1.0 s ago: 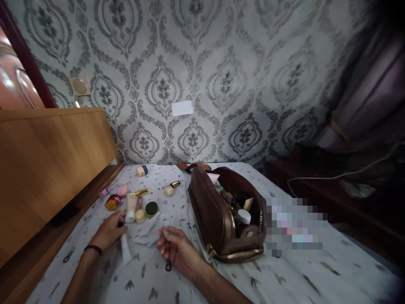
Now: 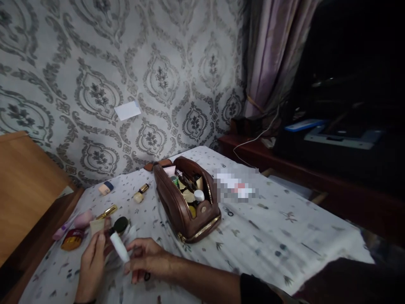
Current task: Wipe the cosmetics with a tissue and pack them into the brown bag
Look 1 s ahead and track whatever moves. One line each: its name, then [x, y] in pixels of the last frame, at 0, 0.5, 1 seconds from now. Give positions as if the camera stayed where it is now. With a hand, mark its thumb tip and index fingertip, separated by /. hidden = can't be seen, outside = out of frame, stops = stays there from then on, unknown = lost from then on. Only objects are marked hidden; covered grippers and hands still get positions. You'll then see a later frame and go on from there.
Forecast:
white tube with black cap: [120, 247] [134, 228] [137, 223]
left hand: [107, 235]/[112, 231] [126, 249]/[130, 238] [139, 226]/[136, 219]
right hand: [121, 274]/[122, 253] [132, 248]/[131, 238] [127, 243]/[128, 237]

